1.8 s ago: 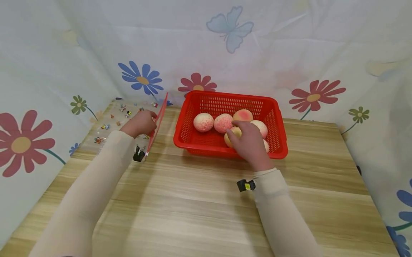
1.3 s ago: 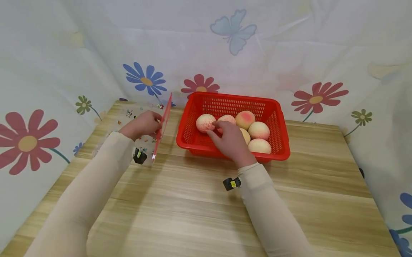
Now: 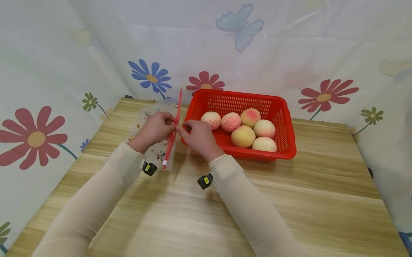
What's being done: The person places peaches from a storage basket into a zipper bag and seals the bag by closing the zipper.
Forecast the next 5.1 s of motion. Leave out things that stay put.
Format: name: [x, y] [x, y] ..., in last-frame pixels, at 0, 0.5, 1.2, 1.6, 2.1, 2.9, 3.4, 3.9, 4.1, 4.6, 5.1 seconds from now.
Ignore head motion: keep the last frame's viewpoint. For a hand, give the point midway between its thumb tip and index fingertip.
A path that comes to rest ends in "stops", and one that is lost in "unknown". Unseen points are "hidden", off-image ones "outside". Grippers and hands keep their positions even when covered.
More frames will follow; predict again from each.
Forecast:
clear printed zipper bag with red zip: [153, 138] [151, 137] [158, 124] [152, 118] [152, 122] [160, 119] [162, 121] stops
left hand: [175, 126] [171, 126] [152, 106] [133, 97] [129, 88] [156, 96] [161, 97] stops
right hand: [177, 127] [176, 126] [184, 125] [186, 123] [192, 119] [191, 120] [192, 119] [196, 120] [200, 120] [214, 122] [227, 125]

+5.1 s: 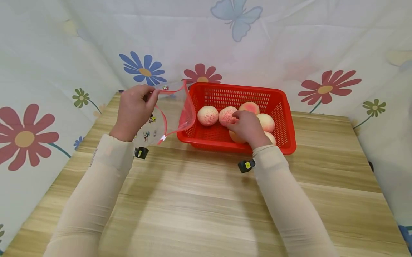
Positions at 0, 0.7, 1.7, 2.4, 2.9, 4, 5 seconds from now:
yellow peach with red blush: [238, 134] [239, 132] [228, 126] [204, 113] [188, 113] [172, 119] hidden
right hand: [225, 120] [230, 130] [221, 121] [198, 110] [184, 110] [172, 115] [188, 115]

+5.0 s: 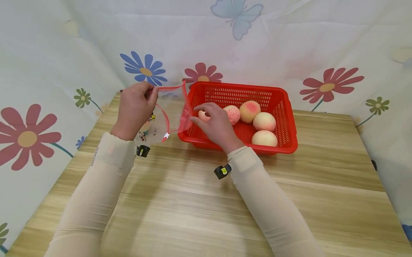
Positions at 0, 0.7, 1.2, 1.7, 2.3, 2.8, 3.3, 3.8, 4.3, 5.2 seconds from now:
pale cream peach: [264, 139] [264, 139] [264, 139] [264, 139] [264, 139] [264, 139] [261, 138] [260, 137] [255, 134] [242, 130]
right hand: [189, 114] [203, 118] [217, 121] [228, 123] [240, 130] [245, 136] [248, 139] [249, 140] [244, 136] [232, 127]

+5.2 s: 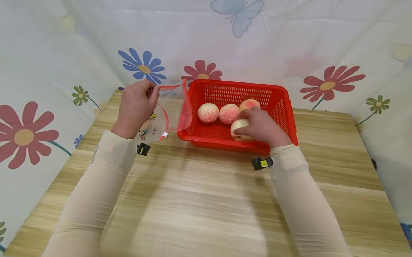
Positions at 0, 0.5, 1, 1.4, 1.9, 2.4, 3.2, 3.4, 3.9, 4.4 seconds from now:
clear printed zipper bag with red zip: [158, 115] [159, 115] [159, 115] [159, 116] [159, 116] [159, 115] [159, 115] [158, 115] [155, 117] [150, 109]
pale cream peach: [242, 130] [232, 126] [220, 121] [211, 118] [199, 115] [190, 115] [181, 116] [176, 118] [146, 133] [145, 134]
left hand: [155, 91] [155, 91] [155, 91] [156, 91] [157, 91] [157, 91] [156, 91] [155, 90] [152, 89] [140, 78]
right hand: [231, 126] [223, 120] [213, 116] [204, 111] [193, 110] [184, 111] [173, 114] [172, 115] [173, 121] [178, 122]

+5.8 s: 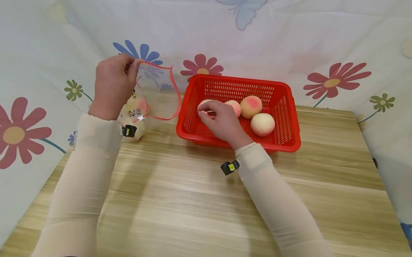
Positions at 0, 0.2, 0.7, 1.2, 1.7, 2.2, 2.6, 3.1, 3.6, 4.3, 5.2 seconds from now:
clear printed zipper bag with red zip: [144, 101] [148, 102] [155, 106] stops
left hand: [136, 65] [145, 68] [152, 76] [156, 79] [157, 80] [158, 80] [158, 81] [159, 81] [159, 81] [157, 80] [155, 80]
right hand: [195, 113] [197, 112] [204, 107] [210, 99] [216, 93] [219, 93] [220, 95] [221, 101] [219, 109] [219, 114] [219, 106]

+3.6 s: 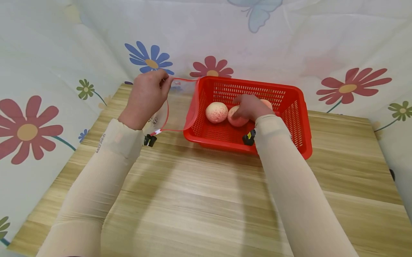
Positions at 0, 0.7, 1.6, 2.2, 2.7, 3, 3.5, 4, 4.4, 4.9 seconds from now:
pink speckled peach: [238, 116] [239, 120] [241, 114] [238, 111] [232, 111] [228, 111] [218, 110] [200, 111] [190, 114] [187, 119]
right hand: [227, 111] [228, 117] [228, 109] [223, 105] [218, 103] [214, 102] [205, 101] [190, 102] [182, 108] [179, 113]

